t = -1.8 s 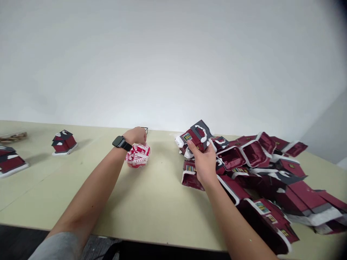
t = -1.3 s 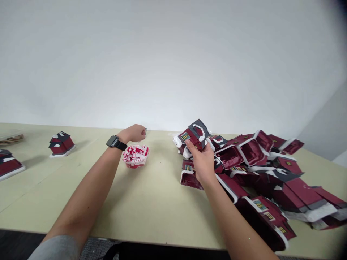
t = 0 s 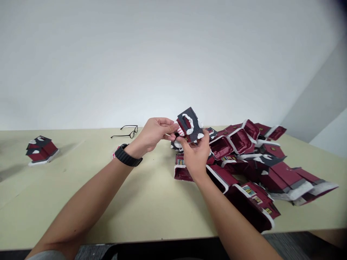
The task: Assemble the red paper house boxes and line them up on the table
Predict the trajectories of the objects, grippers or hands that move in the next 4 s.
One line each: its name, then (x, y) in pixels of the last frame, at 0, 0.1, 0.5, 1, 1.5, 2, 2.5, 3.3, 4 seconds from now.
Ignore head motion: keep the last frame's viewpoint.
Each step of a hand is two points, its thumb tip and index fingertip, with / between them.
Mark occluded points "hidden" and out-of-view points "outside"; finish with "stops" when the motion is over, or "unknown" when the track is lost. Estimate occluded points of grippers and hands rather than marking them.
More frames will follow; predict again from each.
red paper house box: (189, 126) (189, 127) hidden hidden (100, 205) (35, 168) (9, 160) outside outside
red paper house box: (182, 168) (182, 168) (182, 168) (182, 168) (182, 168) (182, 168) (182, 168) (187, 171) (167, 142)
red and white striped awning piece: (180, 131) (180, 131) (177, 132) (176, 133) (99, 207) hidden hidden hidden hidden
left hand: (181, 125)/(176, 130) (182, 125)/(176, 130) (180, 129)/(180, 129) (181, 131)/(179, 128) (102, 206)/(109, 181) (38, 170)/(28, 156) (27, 160)/(19, 148) (178, 171)/(179, 169) (147, 142)/(150, 132)
right hand: (179, 136)/(192, 130) (178, 137)/(192, 130) (178, 135)/(183, 127) (178, 135)/(182, 131) (191, 130)/(182, 132) (188, 132)/(181, 134) (183, 134)/(178, 136) (180, 136)/(180, 135) (168, 141)/(174, 134)

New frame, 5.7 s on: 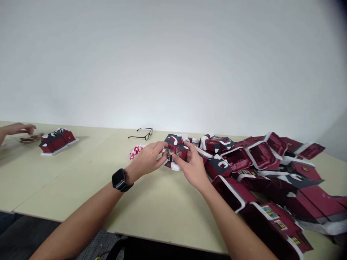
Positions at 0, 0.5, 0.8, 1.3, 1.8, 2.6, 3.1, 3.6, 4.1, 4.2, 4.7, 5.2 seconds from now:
red paper house box: (175, 152) (171, 154) (173, 154) (174, 154) (173, 155) (177, 159) (121, 189) (63, 168) (14, 156) stops
red paper house box: (200, 152) (200, 152) (200, 152) (200, 152) (200, 152) (200, 152) (200, 152) (200, 152) (200, 152) (200, 152) (193, 155) (191, 140)
red and white striped awning piece: hidden (168, 149) (170, 149) (171, 149) (168, 150) (167, 157) (109, 190) hidden hidden hidden hidden hidden
left hand: (165, 152)/(168, 149) (160, 148)/(166, 149) (159, 150)/(169, 149) (163, 152)/(171, 151) (170, 151)/(171, 142) (169, 161)/(169, 143) (108, 191)/(118, 167) (77, 168)/(79, 160) (49, 160)/(48, 152) (70, 153)/(70, 147) (196, 152)/(205, 141) (189, 135)/(184, 138)

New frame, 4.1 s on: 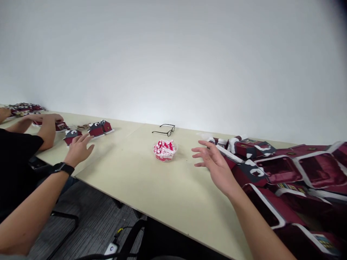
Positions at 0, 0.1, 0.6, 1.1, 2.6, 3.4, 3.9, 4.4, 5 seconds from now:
red paper house box: (229, 157) (229, 157) (219, 156) (219, 139) (216, 146) (216, 151) (219, 152) (219, 151) (224, 150)
left hand: (96, 143)/(95, 138) (109, 140)/(109, 135) (222, 153)/(235, 142) (216, 134)/(209, 137) (174, 148)/(172, 143) (212, 138)/(215, 143) (215, 138)/(215, 143) (213, 140)/(217, 144) (217, 137)/(218, 139)
right hand: (202, 149)/(198, 143) (199, 151)/(196, 147) (225, 150)/(227, 141) (223, 146)/(241, 136) (230, 138)/(224, 139) (231, 138)/(216, 138) (234, 138)/(217, 137) (233, 139)/(218, 137) (241, 138)/(226, 135)

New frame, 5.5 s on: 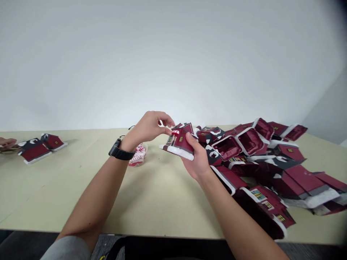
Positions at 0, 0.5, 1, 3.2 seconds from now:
red paper house box: (180, 141) (113, 186) outside hidden
red paper house box: (214, 155) (214, 155) (214, 155) (178, 160)
left hand: (172, 131)/(174, 127) (118, 177)/(121, 162) (7, 172)/outside (190, 151)/(189, 154)
right hand: (185, 132)/(180, 130) (157, 159)/(166, 134) (161, 154)/(168, 134) (186, 148)/(181, 146)

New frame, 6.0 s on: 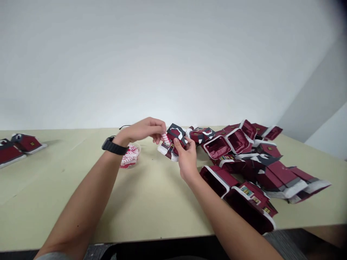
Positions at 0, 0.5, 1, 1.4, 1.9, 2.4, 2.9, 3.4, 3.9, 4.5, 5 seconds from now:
red paper house box: (173, 142) (190, 134) (185, 138) (183, 138) (182, 138) (182, 139) (180, 139) (175, 138) (175, 139) (176, 140) (131, 192)
red and white striped awning piece: (165, 137) (181, 133) (182, 134) (182, 134) (182, 135) (181, 136) (181, 136) (173, 134) (173, 137) hidden hidden
left hand: (165, 133)/(162, 138) (187, 140)/(182, 138) (176, 133)/(184, 129) (178, 134)/(184, 136) (172, 132)/(180, 138) (172, 133)/(181, 137) (172, 133)/(182, 139) (178, 137)/(179, 131) (179, 142)/(176, 133) (181, 137)/(174, 133) (133, 191)/(139, 169)
right hand: (175, 138)/(183, 137) (187, 135)/(198, 135) (188, 132)/(192, 138) (187, 132)/(189, 137) (187, 132)/(187, 137) (186, 132)/(186, 138) (185, 133)/(185, 138) (182, 134)/(181, 135) (177, 138)/(181, 133) (178, 136)/(181, 131) (179, 141)/(175, 139)

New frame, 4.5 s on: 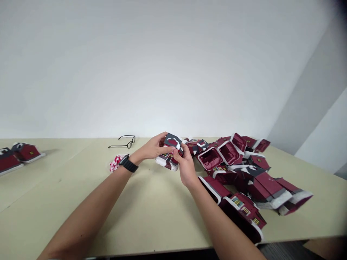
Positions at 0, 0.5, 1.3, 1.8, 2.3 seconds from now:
red paper house box: (170, 151) (128, 199) (50, 160) stops
red paper house box: (214, 189) (214, 189) (214, 189) (214, 189) (190, 170)
left hand: (176, 148)/(170, 144) (130, 199)/(136, 178) (65, 162)/(64, 159) (204, 186)/(204, 177) (182, 159)/(180, 165)
right hand: (173, 147)/(176, 142) (174, 152)/(171, 150) (171, 153)/(169, 152) (159, 163)/(157, 165) (148, 183)/(144, 173)

